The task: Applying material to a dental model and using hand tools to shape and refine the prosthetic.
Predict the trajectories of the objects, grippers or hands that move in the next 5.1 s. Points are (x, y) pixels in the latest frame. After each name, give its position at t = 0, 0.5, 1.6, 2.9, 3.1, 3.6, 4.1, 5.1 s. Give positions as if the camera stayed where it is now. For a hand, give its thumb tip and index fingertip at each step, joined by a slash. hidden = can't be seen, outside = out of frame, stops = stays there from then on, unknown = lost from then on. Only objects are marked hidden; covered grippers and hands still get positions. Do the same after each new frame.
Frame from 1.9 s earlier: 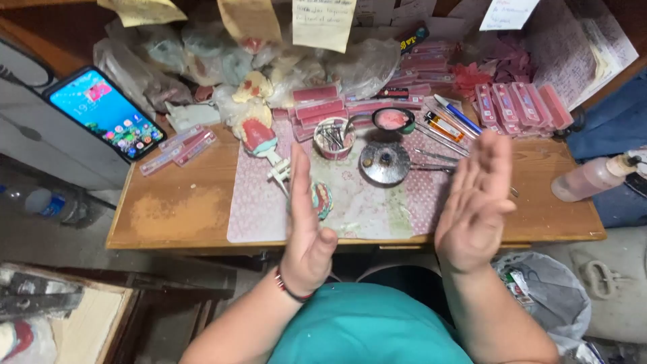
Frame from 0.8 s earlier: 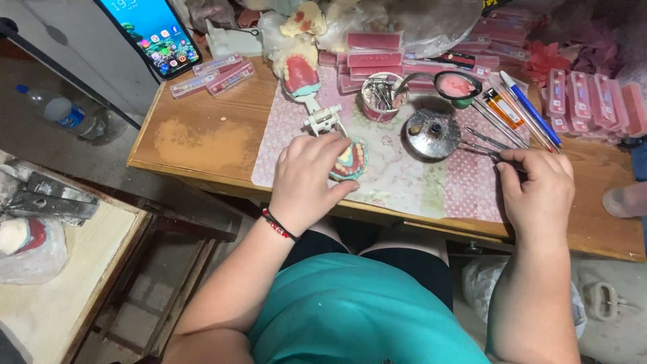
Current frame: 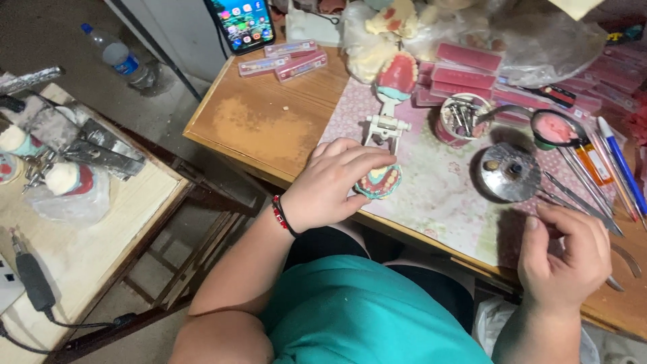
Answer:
small artificial tooth: (285, 108) hidden (419, 172) (423, 173) (423, 172) (422, 172) (416, 173) (412, 180)
left hand: (362, 198)/(392, 161) (283, 100)/(287, 104) (421, 176)/(428, 164) (425, 171)/(425, 171) (424, 170)/(428, 168) (423, 167)/(428, 167) (419, 166)/(422, 169) (417, 178)/(417, 181)
right hand: (538, 214)/(541, 213) (547, 214)/(550, 214) (424, 167)/(415, 167) (423, 170)/(416, 173) (426, 172)/(416, 173) (425, 171)/(419, 169) (421, 177)/(415, 172) (417, 186)/(411, 183)

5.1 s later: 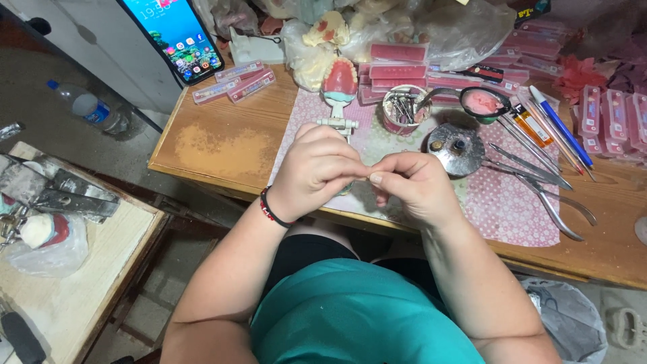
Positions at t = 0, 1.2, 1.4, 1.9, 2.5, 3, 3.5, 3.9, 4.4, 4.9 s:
small artificial tooth: (368, 175) (370, 179) (370, 180) (369, 183) (363, 184) (377, 185) (310, 171) (299, 175) (254, 203) hidden
left hand: (364, 171)/(366, 174) (372, 175)/(371, 176) (372, 174)/(371, 176) (370, 179)/(368, 180) (367, 181)/(365, 180) (371, 181)/(369, 186) (310, 167)/(311, 165) (298, 171)/(299, 169) (249, 205)/(255, 194) (141, 212)/(144, 207)
right hand: (374, 179)/(369, 178) (377, 178)/(376, 177) (377, 178)/(375, 178) (376, 183)/(374, 182) (373, 185)/(371, 184) (376, 184)/(373, 185) (542, 86)/(531, 92) (516, 89)/(507, 83) (498, 65)/(520, 69) (289, 239)/(295, 227)

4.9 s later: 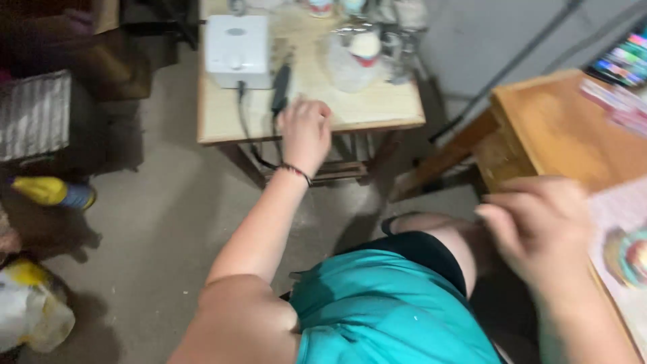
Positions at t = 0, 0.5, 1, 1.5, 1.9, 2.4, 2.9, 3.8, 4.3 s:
small artificial tooth: hidden hidden hidden hidden (289, 196) (304, 196) (309, 191) (313, 194) (314, 198)
rotary handpiece with pink bur: (281, 86) (249, 122) (345, 156) (324, 180) (311, 190) (323, 195) (327, 192) stops
left hand: (324, 122)/(329, 120) (258, 136)/(261, 130) (223, 170)/(230, 165) (191, 166)/(197, 165) (292, 191)/(288, 192) (309, 192)/(302, 189) (311, 186)/(307, 186) (313, 190)/(310, 191) (315, 192)/(312, 195)
right hand: (481, 207)/(489, 201) (326, 172)/(326, 183) (334, 146)/(324, 153) (319, 166)/(311, 159) (304, 202)/(300, 193) (310, 204)/(327, 204) (314, 198)/(329, 204) (315, 200)/(332, 202) (317, 204)/(334, 204)

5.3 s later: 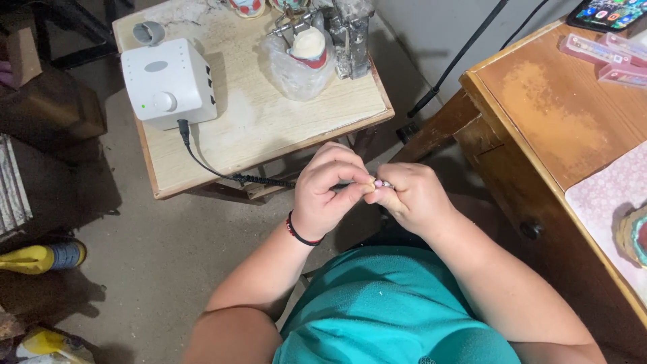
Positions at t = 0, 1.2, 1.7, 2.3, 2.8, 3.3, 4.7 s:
rotary handpiece with pink bur: (387, 185) (384, 185) (384, 186) (384, 187) (405, 177) (396, 179) (419, 157)
left hand: (374, 182)/(371, 180) (370, 178)/(367, 182) (370, 180)/(367, 181) (371, 181)/(368, 182) (363, 175)/(363, 176) (367, 179)/(368, 177) (258, 124)/(259, 118)
right hand: (367, 188)/(383, 194) (366, 186)/(383, 190) (367, 187)/(384, 189) (365, 189)/(384, 191) (372, 182)/(370, 182) (374, 182)/(370, 186) (396, 146)/(402, 166)

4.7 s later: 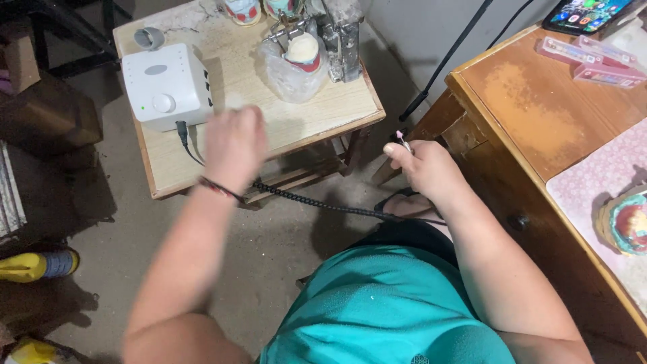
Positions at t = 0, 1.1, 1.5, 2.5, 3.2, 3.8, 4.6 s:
hinged dental articulator with denture models: (624, 219) (624, 219) (624, 219) (624, 219) (624, 219) outside outside
rotary handpiece with pink bur: (408, 150) (411, 149) (198, 106) hidden (310, 117) stops
left hand: (256, 125)/(257, 119) (394, 215)/(398, 207) (219, 125)/(219, 126) (569, 195)/(575, 203) outside (559, 229)/outside (631, 265)/outside
right hand: (388, 145)/(394, 164) (373, 146)/(384, 121) (439, 166)/(413, 139) outside outside outside outside

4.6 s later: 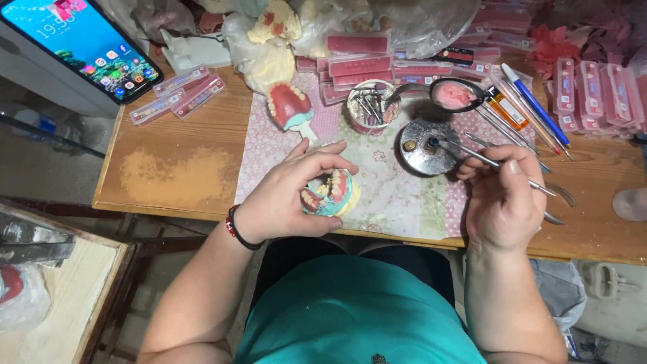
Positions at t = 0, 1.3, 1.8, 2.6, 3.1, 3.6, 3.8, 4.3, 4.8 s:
metal wax spatula: (497, 166) (513, 132) (495, 150) (488, 148) (489, 149) (430, 194) (415, 205) (416, 224) (420, 234)
left hand: (337, 223)/(351, 171) (334, 223)/(350, 171) (340, 235)/(352, 174) (344, 238)/(353, 174) (345, 233)/(356, 167) stops
right hand: (508, 162)/(490, 155) (524, 125)/(504, 122) (514, 149)/(497, 146) (516, 148)/(499, 148) (515, 150)/(499, 148) (446, 189)/(427, 191) (428, 202)/(412, 203) (420, 228)/(407, 221) (415, 235)/(402, 229)

